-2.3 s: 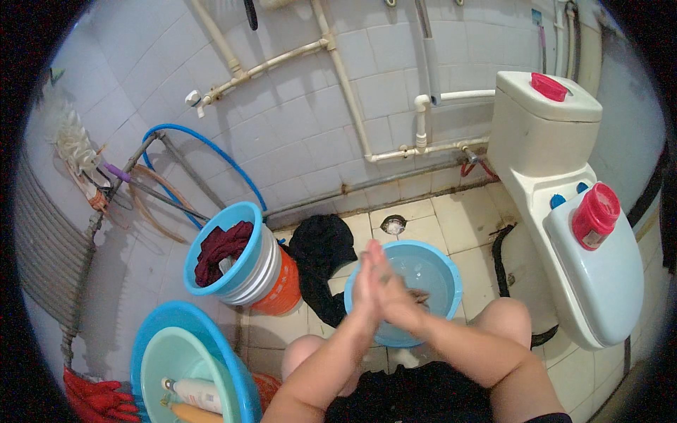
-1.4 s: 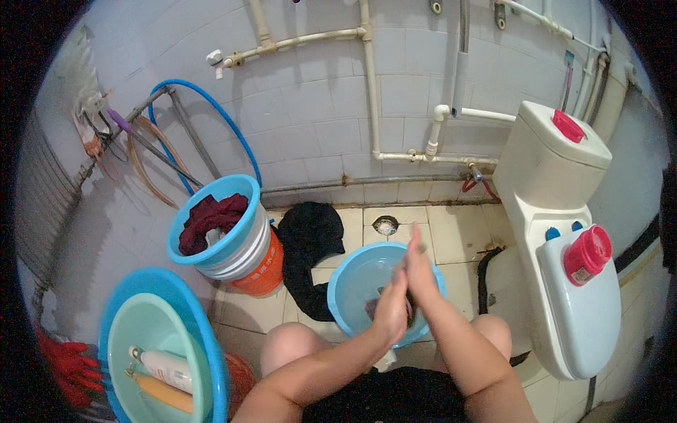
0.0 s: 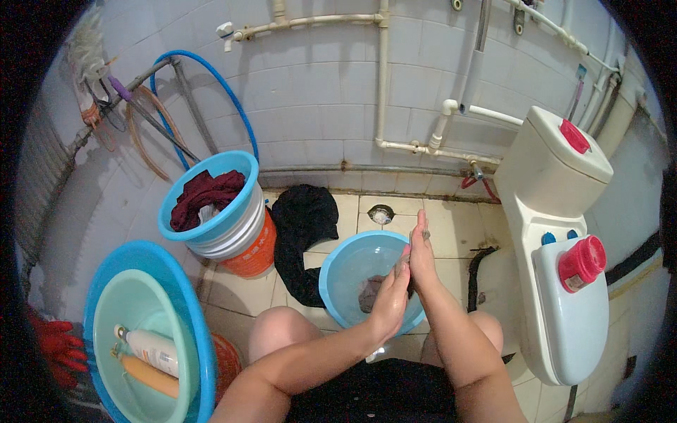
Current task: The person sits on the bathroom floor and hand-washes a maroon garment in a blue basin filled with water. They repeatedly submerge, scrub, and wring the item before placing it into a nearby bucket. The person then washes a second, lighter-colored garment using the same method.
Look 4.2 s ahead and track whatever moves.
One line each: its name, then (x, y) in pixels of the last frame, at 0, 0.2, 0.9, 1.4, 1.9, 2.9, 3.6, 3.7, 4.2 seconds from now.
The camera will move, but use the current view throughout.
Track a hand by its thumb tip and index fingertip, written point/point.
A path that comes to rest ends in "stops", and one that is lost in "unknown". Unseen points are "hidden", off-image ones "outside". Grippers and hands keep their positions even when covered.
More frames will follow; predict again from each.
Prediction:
thin beige-brown garment: (377, 292) (386, 286) (379, 291) (402, 293) (400, 288) (379, 317) (393, 309) (377, 310) (402, 290)
left hand: (395, 253)/(404, 244) (374, 244)/(386, 238) (374, 244)/(389, 241) (392, 254)/(405, 244) (371, 245)/(386, 239) (373, 241)/(388, 234) (379, 247)/(391, 241) (374, 247)/(387, 244) (387, 252)/(401, 244)
right hand: (407, 231)/(400, 230) (382, 254)/(387, 229) (390, 245)/(390, 228) (388, 244)/(391, 229) (376, 258)/(380, 234) (378, 257)/(381, 228) (388, 245)/(390, 227) (383, 253)/(385, 232) (402, 232)/(402, 217)

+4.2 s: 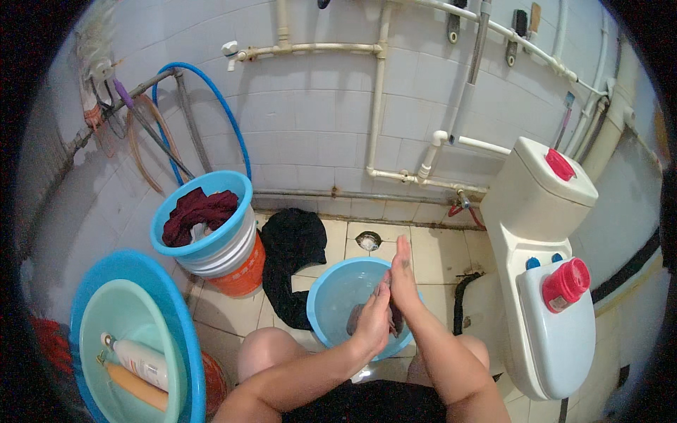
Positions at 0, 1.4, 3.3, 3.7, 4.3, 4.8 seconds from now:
thin beige-brown garment: (389, 314) (386, 316) (372, 289) (369, 302) (372, 298) (377, 327)
left hand: (376, 279)/(389, 271) (375, 279)/(387, 271) (351, 242)/(368, 246) (356, 247)/(372, 252) (358, 248)/(372, 258) (374, 272)/(393, 278)
right hand: (391, 260)/(391, 245) (386, 261)/(389, 245) (384, 272)/(377, 265) (374, 283)/(369, 279) (385, 266)/(384, 271) (367, 271)/(375, 279)

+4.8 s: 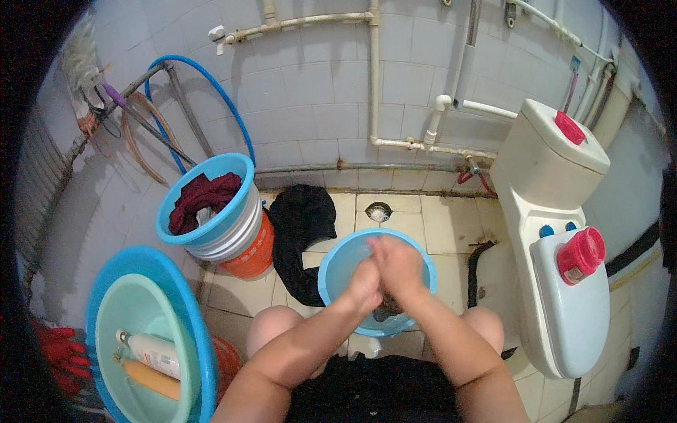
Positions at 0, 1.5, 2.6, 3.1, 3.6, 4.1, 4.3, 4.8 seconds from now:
thin beige-brown garment: (386, 301) (386, 271) (394, 275) (381, 268) (395, 258) (384, 307) (389, 274) (369, 277)
left hand: (379, 243)/(400, 248) (390, 251)/(393, 245) (381, 233)/(396, 241) (373, 252)/(372, 250) (370, 218)/(386, 224) (379, 244)/(392, 246) (381, 233)/(399, 245) (368, 239)/(370, 233)
right hand: (372, 242)/(382, 250) (401, 234)/(398, 234) (403, 219)/(395, 223) (397, 228)/(395, 232) (414, 221)/(406, 225) (368, 249)/(378, 246) (397, 229)/(403, 224) (389, 239)/(380, 246)

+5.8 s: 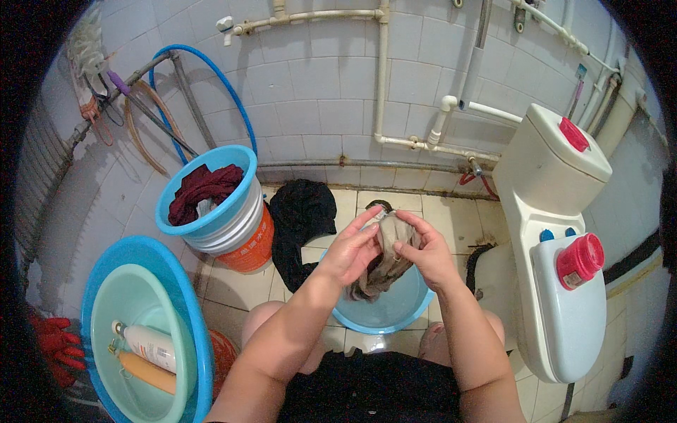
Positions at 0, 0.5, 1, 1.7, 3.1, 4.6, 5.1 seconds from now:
thin beige-brown garment: (387, 257) (392, 250) (381, 267) (390, 286) (413, 271) (402, 268) (420, 275)
left hand: (374, 224)/(381, 208) (378, 238)/(379, 229) (378, 223)/(382, 230) (384, 236)/(398, 240) (406, 240)/(421, 244) (393, 230)/(407, 233) (404, 227)/(424, 227)
right hand: (398, 244)/(397, 213) (412, 250)/(405, 219) (396, 232)/(394, 236) (384, 236)/(389, 232) (441, 216)/(438, 229) (585, 249)/(584, 242) (429, 246)/(429, 235)

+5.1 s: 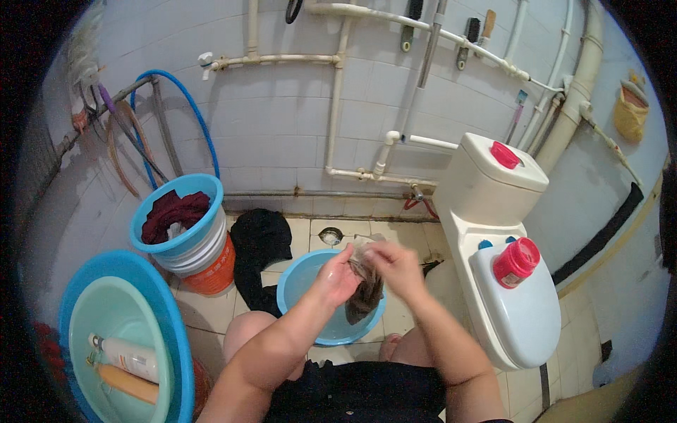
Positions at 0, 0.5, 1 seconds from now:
thin beige-brown garment: (365, 282) (343, 286) (333, 297)
left hand: (348, 243)/(366, 243) (343, 242)/(354, 248) (333, 234)/(335, 234)
right hand: (370, 256)/(369, 248) (349, 253)/(343, 250) (331, 265)/(343, 272)

